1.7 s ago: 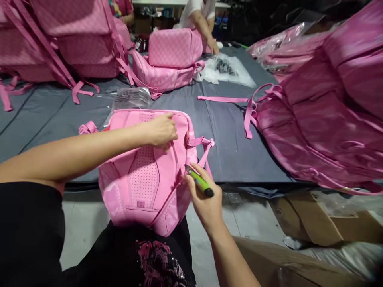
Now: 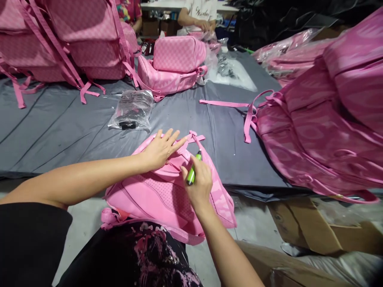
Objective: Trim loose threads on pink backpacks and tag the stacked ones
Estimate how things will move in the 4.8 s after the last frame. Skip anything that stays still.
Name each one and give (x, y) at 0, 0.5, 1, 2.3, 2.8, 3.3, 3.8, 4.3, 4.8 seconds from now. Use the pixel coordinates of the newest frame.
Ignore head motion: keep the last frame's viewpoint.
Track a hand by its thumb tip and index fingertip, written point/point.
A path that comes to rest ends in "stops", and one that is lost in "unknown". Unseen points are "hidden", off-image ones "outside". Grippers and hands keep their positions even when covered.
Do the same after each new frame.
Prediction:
pink backpack: (168, 190) (166, 186) (164, 181) (162, 183) (160, 184) (162, 189) (167, 190) (167, 186) (164, 184)
green thread burner pen: (193, 170) (186, 157) (182, 166) (177, 169) (177, 169) (169, 166) (170, 169) (162, 162) (158, 160)
left hand: (170, 160)/(187, 138) (169, 157)/(179, 136) (168, 154)/(179, 137) (165, 152)/(174, 132) (164, 153)/(173, 133) (156, 159)/(175, 133) (145, 154)/(165, 130) (145, 151)/(162, 126) (146, 150)/(161, 127)
right hand: (181, 168)/(188, 156) (177, 160)/(186, 145) (176, 163)/(173, 163) (171, 164)/(169, 163) (171, 164)/(169, 162) (165, 161)/(161, 158) (165, 165)/(162, 161) (160, 161)/(159, 159) (158, 159)/(157, 157)

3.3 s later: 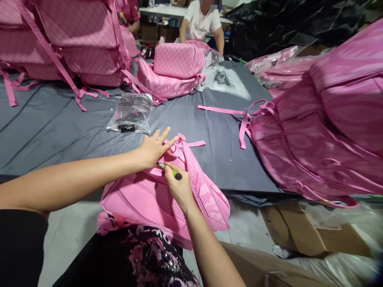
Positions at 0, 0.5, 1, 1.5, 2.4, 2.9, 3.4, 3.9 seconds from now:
pink backpack: (163, 195) (168, 196) (168, 192) (165, 190) (158, 182) (160, 184) (166, 205) (160, 200)
green thread burner pen: (171, 171) (172, 175) (164, 167) (160, 165) (167, 168) (167, 168) (191, 166) (169, 166)
black tag: hidden hidden hidden hidden hidden (128, 128) (177, 150) (158, 164)
left hand: (157, 164)/(177, 138) (147, 159)/(167, 135) (146, 156)/(163, 131) (147, 155)/(163, 132) (127, 134)/(130, 127) (129, 127)/(127, 127) (168, 148)/(169, 150) (144, 171)/(138, 146)
right hand: (167, 167)/(163, 164) (167, 171)/(164, 167) (162, 166)/(161, 164) (160, 165)/(159, 163) (164, 166)/(163, 166) (165, 168)/(164, 166) (180, 159)/(177, 161) (170, 166)/(166, 170)

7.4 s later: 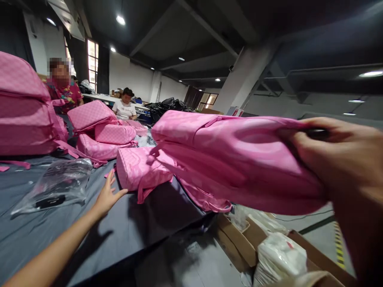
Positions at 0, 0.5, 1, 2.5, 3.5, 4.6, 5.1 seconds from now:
pink backpack: (239, 159) outside outside outside outside (45, 285) (47, 286)
green thread burner pen: hidden hidden hidden (126, 259) (130, 231) (118, 236) (115, 236)
left hand: (128, 187)/(115, 169) (8, 261)/outside outside/(97, 281) (96, 240)/(85, 231) (91, 249)/(92, 227) (95, 243)/(91, 245) (97, 247)/(92, 244)
right hand: (280, 124)/(286, 123) (180, 213)/(183, 209) (102, 260)/(98, 243) (125, 259)/(128, 258) (121, 232)/(118, 231) (105, 238)/(107, 240) (104, 238)/(106, 239)

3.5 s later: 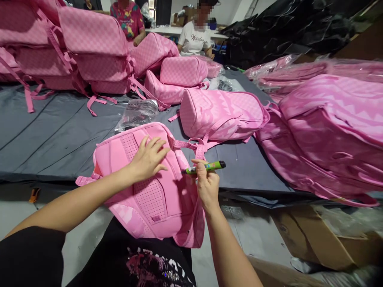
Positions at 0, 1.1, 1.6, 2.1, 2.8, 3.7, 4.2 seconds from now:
pink backpack: (150, 182) (143, 176) (143, 178) (149, 184) (169, 207) (173, 195) (171, 191)
green thread burner pen: (205, 167) (190, 167) (187, 167) (191, 182) (189, 192) (189, 180) (186, 176)
left hand: (167, 168)/(167, 153) (169, 166)/(165, 166) (169, 169)/(166, 166) (159, 161)/(153, 153) (167, 164)/(182, 139) (172, 162)/(187, 139) (169, 158)/(178, 133)
right hand: (197, 164)/(189, 164) (179, 164)/(179, 167) (178, 164)/(178, 166) (182, 178)/(183, 167) (179, 189)/(177, 180) (183, 179)/(179, 172) (180, 175)/(175, 170)

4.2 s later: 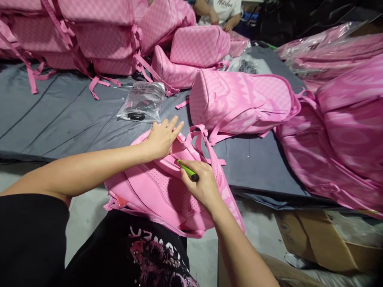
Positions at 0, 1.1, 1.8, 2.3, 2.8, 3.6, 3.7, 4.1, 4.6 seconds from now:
pink backpack: (171, 183) (166, 180) (168, 182) (175, 187) (176, 184) (179, 185) (178, 183) (176, 185) (170, 181)
green thread burner pen: (187, 171) (177, 166) (175, 164) (174, 163) (176, 168) (171, 161) (166, 157) (165, 160) (162, 156)
left hand: (171, 149)/(183, 122) (171, 146)/(180, 124) (169, 148)/(181, 124) (158, 146)/(181, 124) (152, 146)/(177, 121) (151, 142)/(170, 115) (152, 144)/(168, 114) stops
right hand: (181, 169)/(176, 163) (174, 166)/(169, 158) (172, 165)/(168, 157) (168, 163)/(165, 152) (172, 168)/(168, 156) (166, 159)/(161, 151) (164, 159)/(160, 150) (163, 158)/(159, 149) (159, 154)/(156, 146)

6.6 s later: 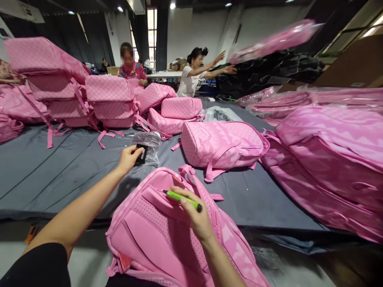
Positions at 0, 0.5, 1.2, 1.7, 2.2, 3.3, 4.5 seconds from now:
pink backpack: (177, 231) (185, 250) (174, 238) (171, 237) (171, 241) (248, 124) (241, 127)
pink backpack: (332, 137) (332, 137) (332, 137) (332, 137) (332, 137) (332, 137) outside
green thread burner pen: (183, 200) (212, 206) (178, 204) (160, 196) (230, 219) hidden outside
black tag: (141, 154) (190, 190) (165, 201) hidden hidden hidden hidden
left hand: (142, 149)/(141, 155) (184, 203)/(181, 182) (151, 201)/(147, 183) (150, 201)/(144, 182) (150, 197)/(144, 176) (216, 134)/(223, 117) (208, 162)/(212, 154)
right hand: (179, 197)/(173, 190) (198, 195)/(195, 196) (174, 202)/(171, 203) (158, 199)/(157, 196) (201, 213)/(195, 216) unknown

